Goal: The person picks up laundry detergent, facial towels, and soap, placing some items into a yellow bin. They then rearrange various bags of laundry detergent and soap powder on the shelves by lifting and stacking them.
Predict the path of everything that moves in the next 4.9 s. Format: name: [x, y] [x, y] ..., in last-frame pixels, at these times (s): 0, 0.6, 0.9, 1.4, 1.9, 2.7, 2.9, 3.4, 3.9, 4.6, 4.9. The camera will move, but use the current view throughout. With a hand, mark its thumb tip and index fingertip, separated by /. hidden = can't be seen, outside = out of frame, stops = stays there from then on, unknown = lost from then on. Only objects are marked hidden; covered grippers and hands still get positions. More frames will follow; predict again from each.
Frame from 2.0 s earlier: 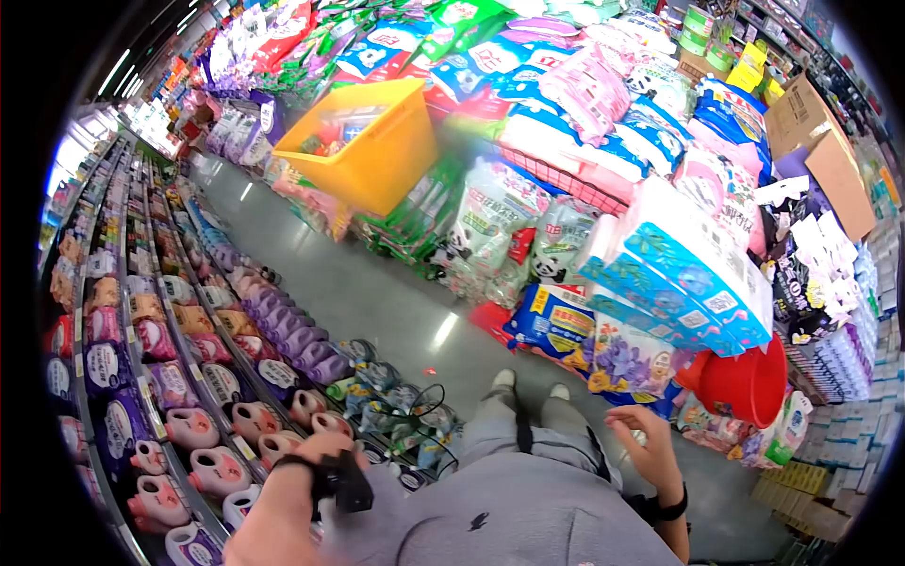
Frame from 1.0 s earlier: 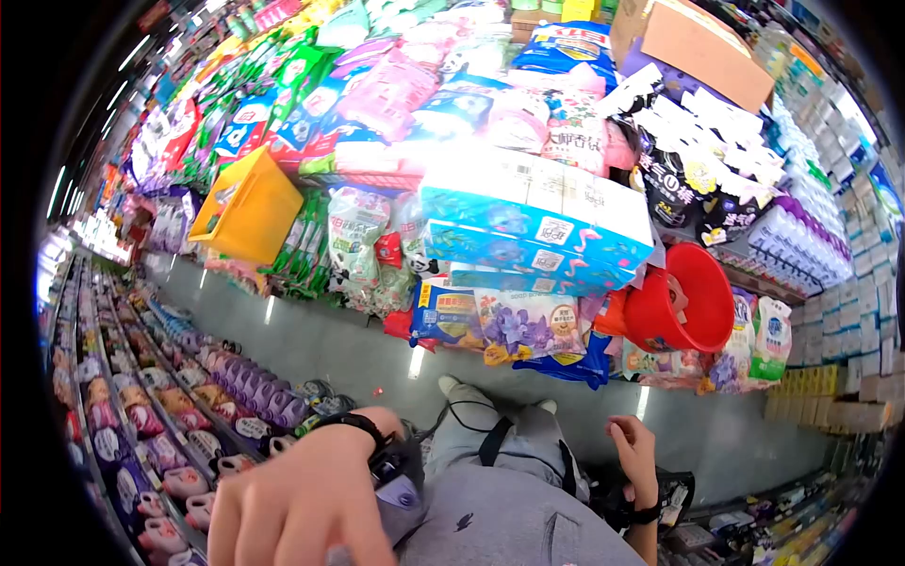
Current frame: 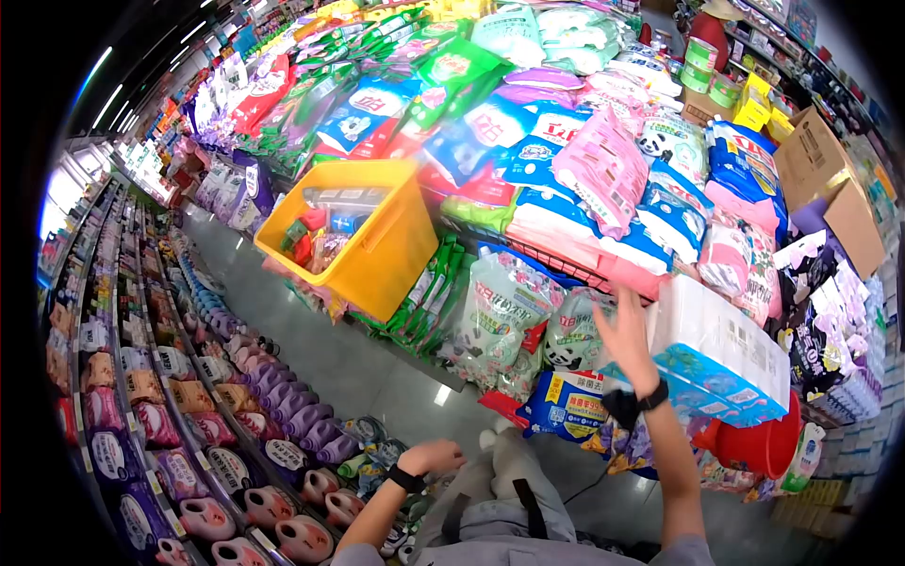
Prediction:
pink spouted soap powder bag: [602, 170] [602, 156] [617, 162] [567, 297] [466, 315] [331, 305] [330, 323] [411, 358] [496, 328] [513, 338] [479, 332]
left hand: [463, 459]/[456, 460] [472, 363]/[476, 366] [530, 246]/[550, 260] [515, 270]/[531, 270] [409, 334]/[435, 282] [260, 288]/[273, 261] [265, 312]/[288, 286] [381, 388]/[385, 359] [398, 360]/[389, 314] [479, 340]/[507, 336] [455, 358]/[483, 339]
right hand: [598, 308]/[615, 284] [607, 195]/[611, 171] [628, 189]/[634, 177] [576, 384]/[591, 364] [500, 355]/[514, 322] [408, 370]/[396, 349] [407, 361]/[397, 347] [493, 363]/[471, 362] [517, 391]/[517, 359] [406, 453]/[396, 416] [542, 383]/[578, 346]

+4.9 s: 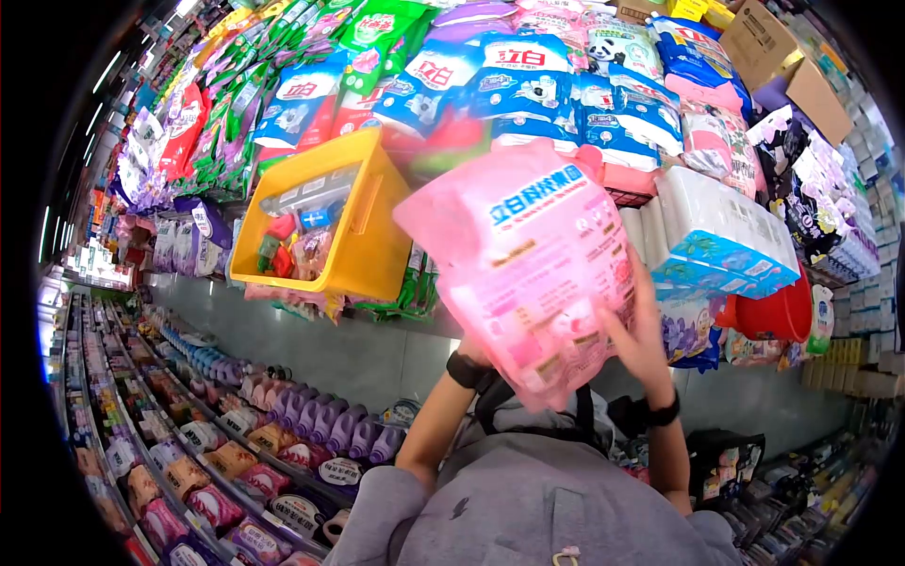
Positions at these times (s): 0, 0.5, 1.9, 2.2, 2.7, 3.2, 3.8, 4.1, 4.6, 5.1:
pink spouted soap powder bag: [526, 272] [581, 309] [612, 153] [669, 111] outside [551, 18] stops
left hand: [502, 308]/[517, 280] [513, 315]/[516, 258] [560, 187]/[573, 169] [545, 63]/[528, 43] [542, 72]/[534, 52] [540, 68]/[535, 48] [550, 181]/[552, 171] [483, 361]/[481, 366] [497, 350]/[498, 355] [616, 233]/[601, 241]
right hand: [609, 302]/[631, 255] [591, 300]/[601, 264] [654, 226]/[651, 217] [703, 136]/[701, 129] outside [586, 32]/[586, 29] [754, 213]/[749, 227] [642, 420]/[644, 410] [660, 412]/[655, 412] [797, 219]/[786, 223]

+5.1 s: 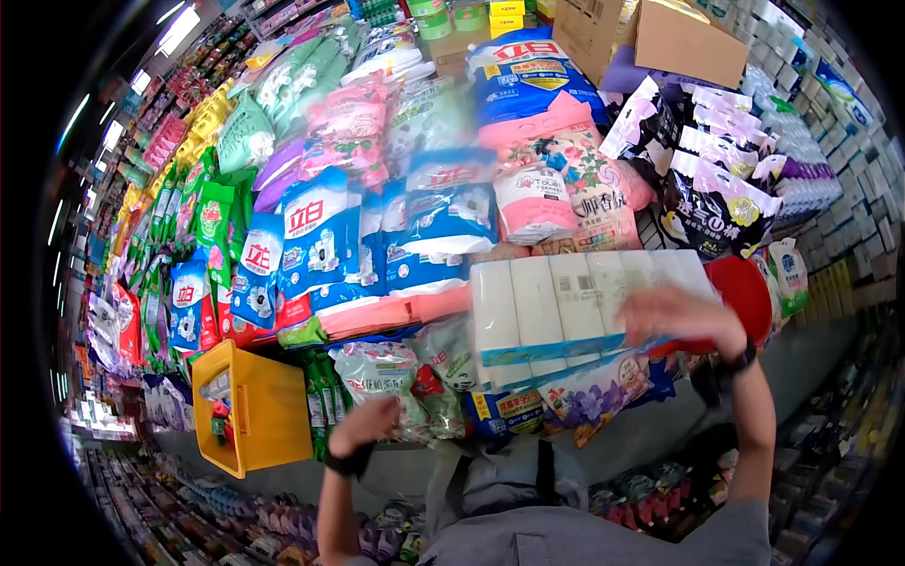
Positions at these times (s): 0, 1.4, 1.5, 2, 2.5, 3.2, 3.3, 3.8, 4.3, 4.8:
white and pink facial towel pack: [534, 202] [510, 239] [479, 269] [405, 385] [360, 429] [298, 515] [297, 518] [294, 524] [276, 498] [225, 491]
left hand: [403, 409]/[397, 415] [492, 297]/[441, 228] [428, 314]/[430, 277] [384, 441]/[358, 403] [313, 465]/[335, 440] [275, 549]/[282, 534] [275, 553]/[281, 536] [281, 558]/[277, 532] [252, 536]/[248, 511] [205, 515]/[204, 486]
right hand: [632, 323]/[622, 325] [544, 289]/[549, 214] [535, 278]/[528, 237] [400, 436]/[382, 419] unknown

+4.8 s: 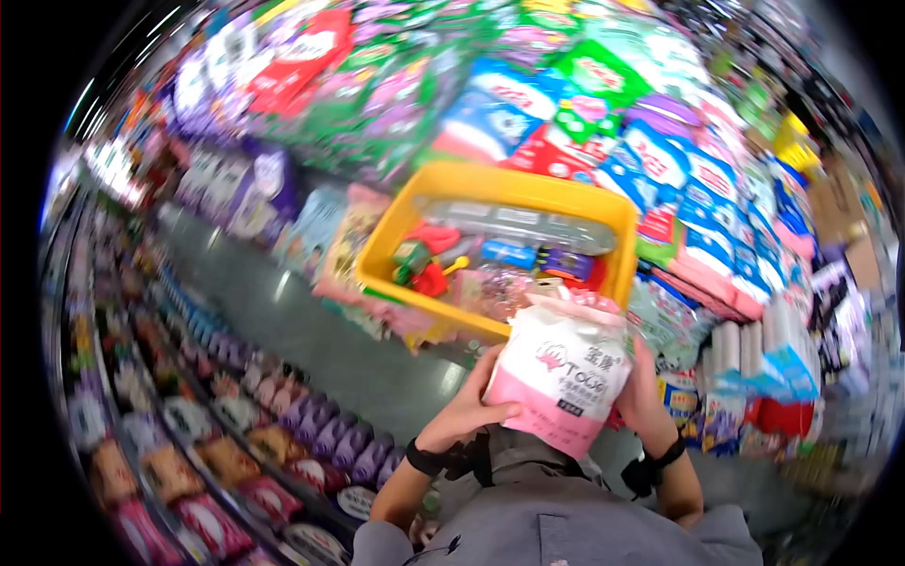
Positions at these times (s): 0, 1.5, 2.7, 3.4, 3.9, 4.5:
white and pink facial towel pack: [561, 371] [789, 395] [781, 350] [828, 228] [800, 183] [888, 273]
left hand: [523, 412]/[515, 349] [779, 420]/[773, 395] [784, 395]/[771, 349] [764, 256]/[766, 241] [767, 249]/[759, 237] [760, 253]/[762, 238]
right hand: [634, 335]/[593, 331] [811, 421]/[803, 397] [788, 369]/[772, 344] [841, 225]/[832, 221] [800, 188]/[808, 193] [892, 281]/[896, 281]

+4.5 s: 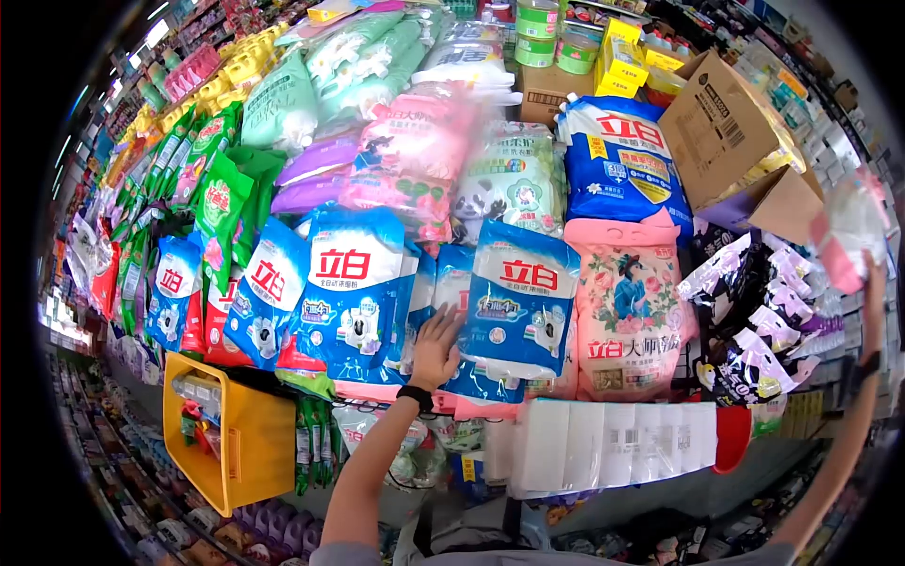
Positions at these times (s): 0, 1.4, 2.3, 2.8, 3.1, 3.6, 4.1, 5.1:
left hand: [457, 346]/[462, 314] [454, 346]/[456, 320] outside/[376, 557] [413, 509]/[407, 486] [465, 494]/[459, 468] [507, 480]/[501, 453] [516, 485]/[513, 459] outside
right hand: [861, 249]/[870, 243] [579, 355]/[562, 355] outside outside outside outside outside outside

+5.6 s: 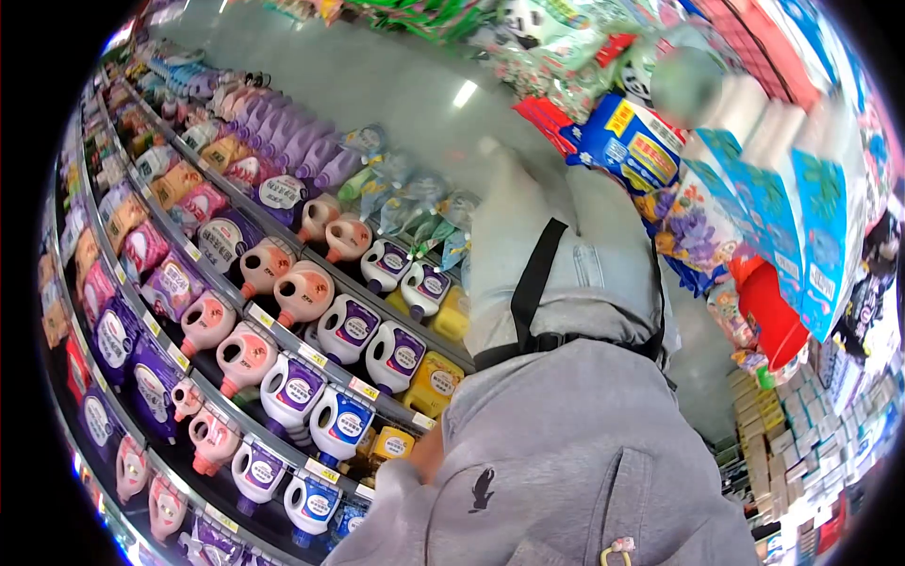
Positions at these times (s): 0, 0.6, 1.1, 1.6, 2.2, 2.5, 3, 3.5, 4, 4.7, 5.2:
left hand: [486, 364]/[487, 363] [280, 317]/[288, 322] [264, 324]/[271, 327] [280, 299]/[288, 293] [107, 231]/[111, 229] [119, 147]/[123, 136] unknown
right hand: [662, 401]/[661, 401] [722, 193]/[712, 207] [847, 141]/[828, 129] unknown

